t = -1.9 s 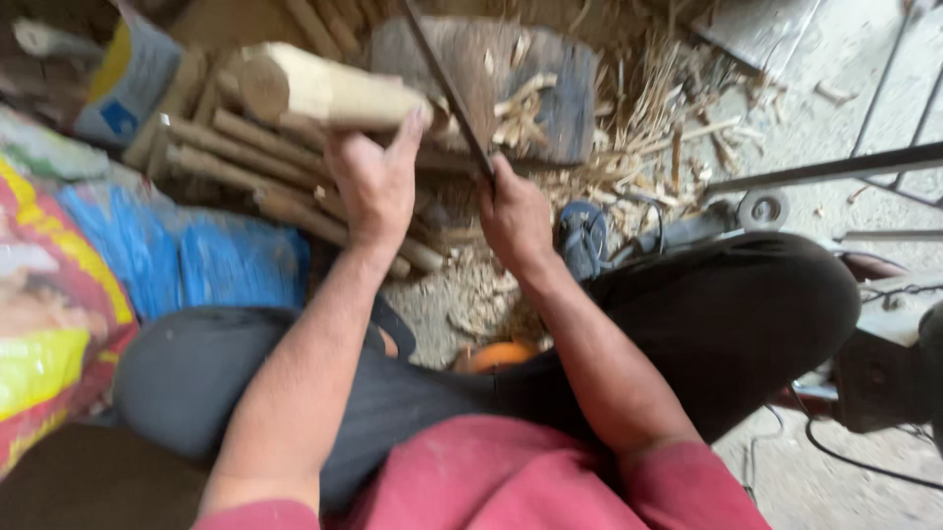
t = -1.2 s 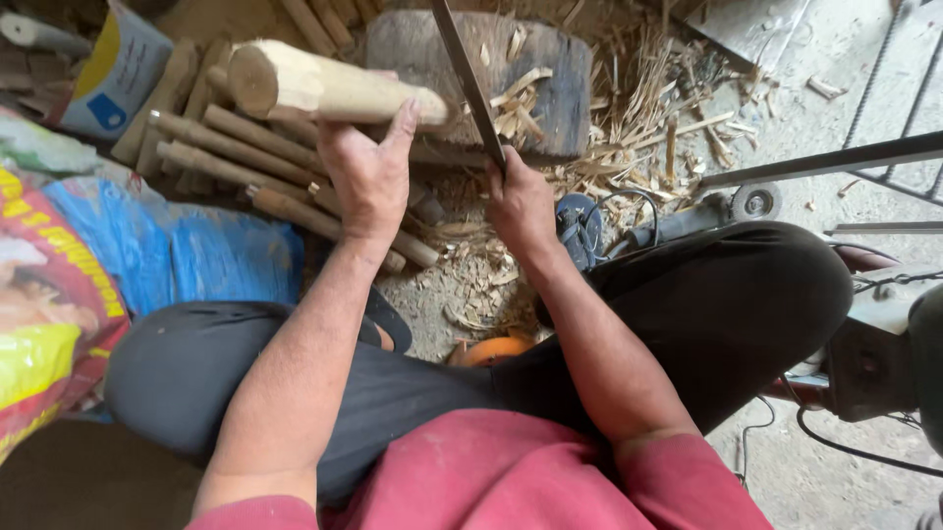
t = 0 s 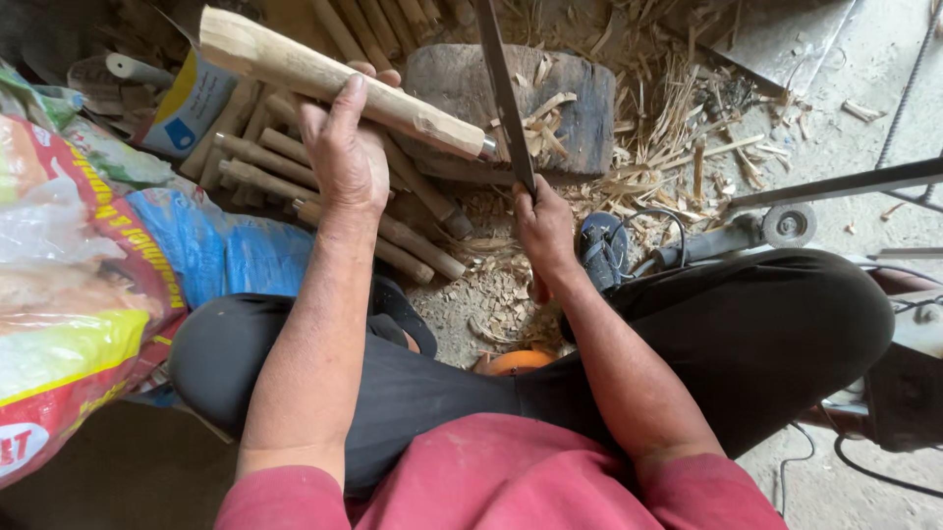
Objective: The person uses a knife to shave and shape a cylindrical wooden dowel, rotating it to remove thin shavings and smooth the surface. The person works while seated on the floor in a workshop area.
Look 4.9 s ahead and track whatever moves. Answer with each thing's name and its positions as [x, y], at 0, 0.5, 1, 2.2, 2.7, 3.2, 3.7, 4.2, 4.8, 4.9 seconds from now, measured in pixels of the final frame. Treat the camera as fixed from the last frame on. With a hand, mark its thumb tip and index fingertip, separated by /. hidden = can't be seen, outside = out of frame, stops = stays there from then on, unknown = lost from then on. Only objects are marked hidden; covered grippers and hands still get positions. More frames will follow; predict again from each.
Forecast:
wooden dowel handle with metal ferrule: [348, 88] [387, 87] [383, 76] [392, 105] [390, 110] [395, 98] [388, 103] [382, 103] [393, 109] [394, 117]
long knife with red handle: [508, 115] [499, 113] [472, 114] [478, 123] [465, 132] [482, 88] [475, 114] [470, 115] [504, 113] [504, 115]
left hand: [354, 81]/[338, 62] [395, 79]/[372, 54] [402, 77]/[395, 63] [409, 92]/[397, 75] [415, 108]/[402, 81] [406, 83]/[379, 62] [404, 96]/[367, 78] [402, 104]/[364, 77] [407, 114]/[377, 90] [407, 111]/[372, 88]
right hand: [522, 186]/[520, 189] [511, 190]/[513, 191] [492, 179]/[495, 191] [491, 180]/[491, 182] [490, 193]/[498, 201] [506, 169]/[508, 167] [493, 172]/[499, 177] [490, 181]/[498, 190] [508, 171]/[501, 179] [513, 164]/[508, 171]

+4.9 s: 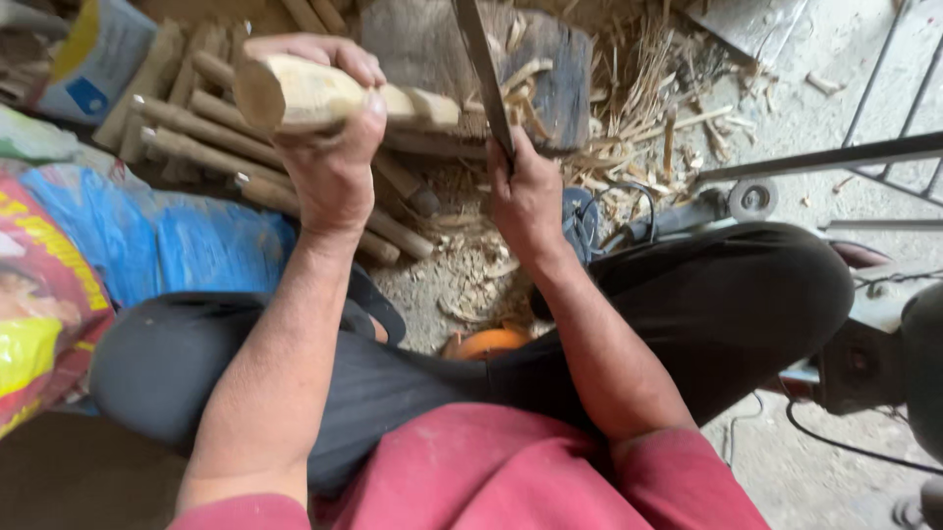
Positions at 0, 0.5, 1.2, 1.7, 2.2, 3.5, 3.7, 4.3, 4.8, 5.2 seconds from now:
wooden dowel handle with metal ferrule: [357, 100] [347, 106] [378, 77] [430, 137] [404, 133] [428, 148] [436, 151] [428, 131] [426, 133] [419, 136]
long knife with red handle: [486, 82] [435, 94] [558, 80] [557, 87] [435, 78] [432, 97] [441, 99] [427, 67] [430, 78] [409, 80]
left hand: [373, 91]/[324, 61] [378, 104]/[324, 76] [367, 74]/[389, 82] [402, 95]/[421, 78] [432, 174]/[414, 71] [459, 177]/[433, 114] [462, 183]/[438, 124] [420, 181]/[417, 118] [430, 168]/[409, 108] [447, 157]/[408, 104]
right hand: [496, 142]/[490, 149] [475, 166]/[483, 174] [544, 158]/[529, 164] [535, 199]/[517, 199] [484, 216]/[479, 213] [475, 221]/[470, 204] [477, 220]/[472, 206] [474, 209]/[474, 204] [478, 213]/[478, 207] [475, 214]/[478, 212]

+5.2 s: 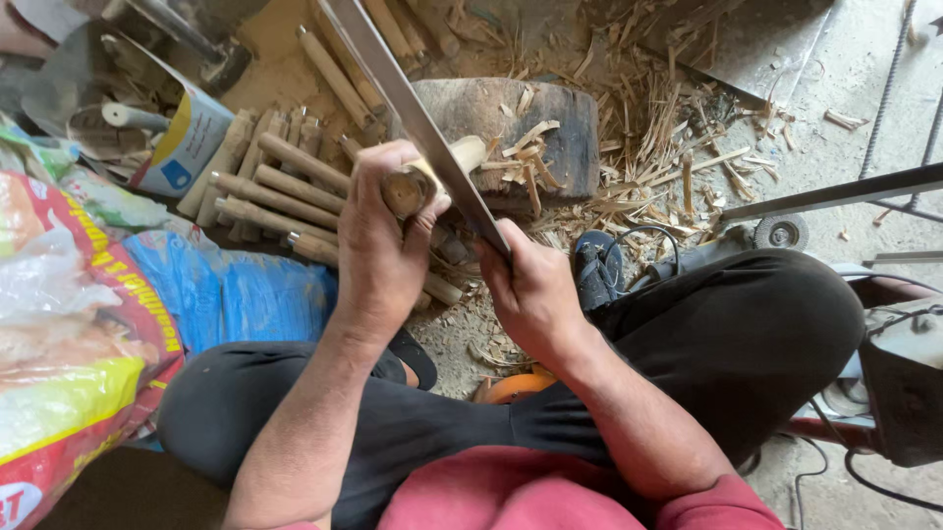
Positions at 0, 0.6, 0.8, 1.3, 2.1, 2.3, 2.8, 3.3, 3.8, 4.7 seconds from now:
long knife with red handle: [424, 132] [428, 155] [433, 135] [445, 138] [481, 145] [455, 127] [444, 154] [443, 145] [455, 137] [440, 139]
left hand: [457, 190]/[421, 148] [442, 201]/[404, 159] [438, 203]/[393, 160] [450, 207]/[414, 161] [453, 193]/[406, 147] [448, 190]/[402, 145] [424, 195]/[386, 151] [439, 191]/[395, 146] [438, 187]/[395, 151] [432, 190]/[396, 146]
right hand: [482, 236]/[484, 233] [482, 249]/[485, 245] [483, 226]/[489, 226] [490, 248]/[485, 240] [490, 242]/[490, 238] [495, 217]/[499, 221] [488, 239]/[490, 234] [482, 227]/[490, 222] [482, 221]/[492, 224] [490, 233]/[488, 223]

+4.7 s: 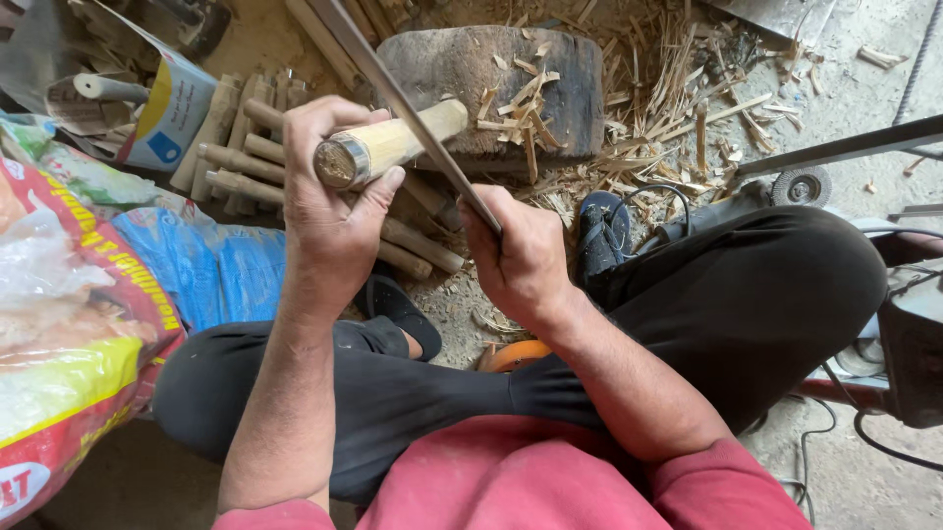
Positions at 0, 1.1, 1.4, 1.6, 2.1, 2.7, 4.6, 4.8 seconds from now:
wooden dowel handle with metal ferrule: [393, 141] [405, 145] [404, 149] [391, 136] [395, 116] [433, 180] [350, 87] [341, 67]
long knife with red handle: [410, 115] [436, 126] [485, 108] [501, 105] [525, 90] [502, 116] [465, 120] [474, 90]
left hand: [404, 172]/[357, 127] [419, 172]/[372, 125] [411, 170]/[375, 120] [385, 148]/[351, 102] [418, 132]/[414, 97] [397, 158]/[463, 162] [315, 55]/[269, 74] [317, 40]/[262, 50]
right hand: [472, 214]/[468, 203] [473, 228]/[469, 220] [492, 214]/[483, 215] [501, 211]/[490, 217] [518, 201]/[506, 207] [515, 206]/[507, 218] [482, 170]/[488, 174] [482, 153]/[481, 148]

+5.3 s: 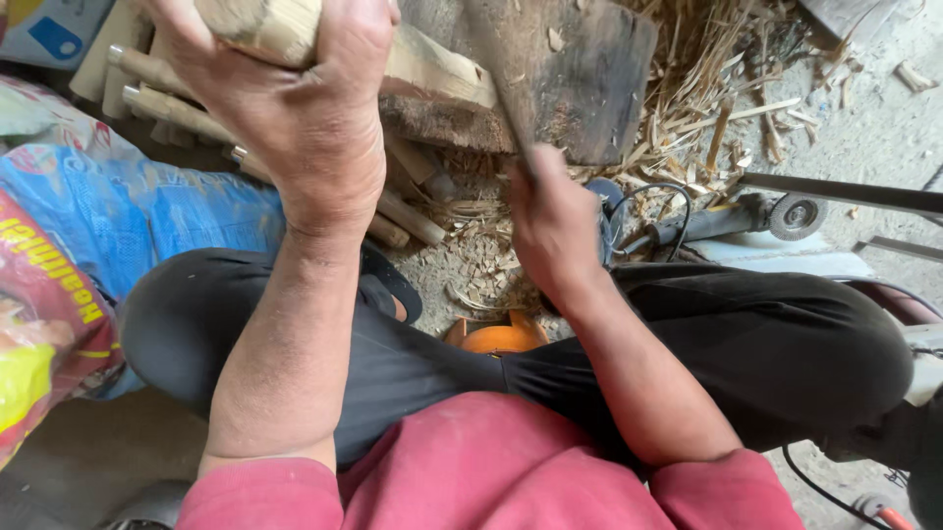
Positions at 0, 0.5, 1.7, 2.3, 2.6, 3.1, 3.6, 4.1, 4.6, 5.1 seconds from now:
wooden dowel handle with metal ferrule: [376, 52] [374, 68] [394, 112] [414, 138] [423, 155] [414, 177] [432, 164] [421, 149] [403, 127] [416, 210]
long knife with red handle: [505, 81] [488, 83] [491, 107] [510, 92] [506, 108] [486, 98] [529, 111] [560, 126] [485, 97] [460, 103]
left hand: outside [374, 7]/outside [390, 19]/outside [456, 101]/[367, 95] [467, 129]/[386, 125] [471, 154]/[392, 134] [471, 189]/[410, 164] [457, 131]/[374, 132] [397, 91]/[320, 55] [465, 113]/[478, 115]
right hand: [520, 175]/[520, 175] [518, 172]/[524, 177] [505, 171]/[506, 168] [514, 188]/[510, 193] [513, 177]/[514, 177] [511, 185]/[509, 198] [524, 189]/[524, 190] [534, 183]/[532, 188] [500, 177]/[508, 178] [502, 225]/[499, 219]

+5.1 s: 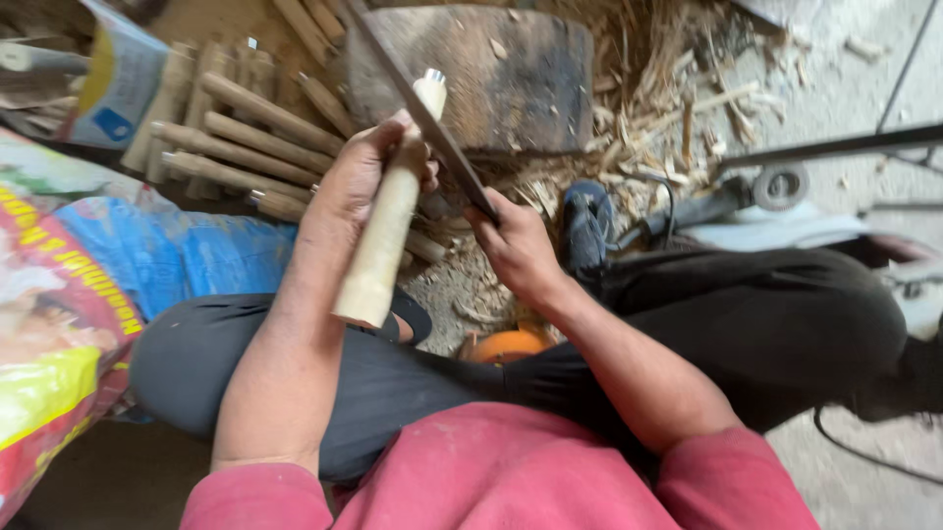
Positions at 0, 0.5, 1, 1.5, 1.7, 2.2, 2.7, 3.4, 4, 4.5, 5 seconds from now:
wooden dowel handle with metal ferrule: [392, 203] [394, 116] [393, 148] [418, 126] [415, 121] [412, 145] [408, 147] [405, 131] [408, 136] stops
long knife with red handle: [421, 115] [530, 66] [455, 86] outside [461, 4] [444, 44] [439, 54] [406, 70] [438, 84] [455, 74] [449, 80]
left hand: [417, 112]/[437, 121] [410, 137]/[380, 68] [433, 170]/[395, 111] [446, 155]/[406, 86] [447, 150]/[405, 80] [449, 168]/[405, 102] [443, 165]/[401, 106] [433, 157]/[394, 99] [433, 156]/[394, 92] [443, 161]/[396, 93] [447, 162]/[396, 98]
right hand: [473, 215]/[470, 211] [517, 211]/[495, 219] [477, 212]/[460, 197] [489, 193]/[484, 182] [493, 200]/[485, 179] [481, 206]/[472, 183] [476, 203]/[470, 188] [455, 203]/[449, 170] [464, 198]/[451, 168] [480, 196]/[474, 171] [477, 197]/[470, 172]

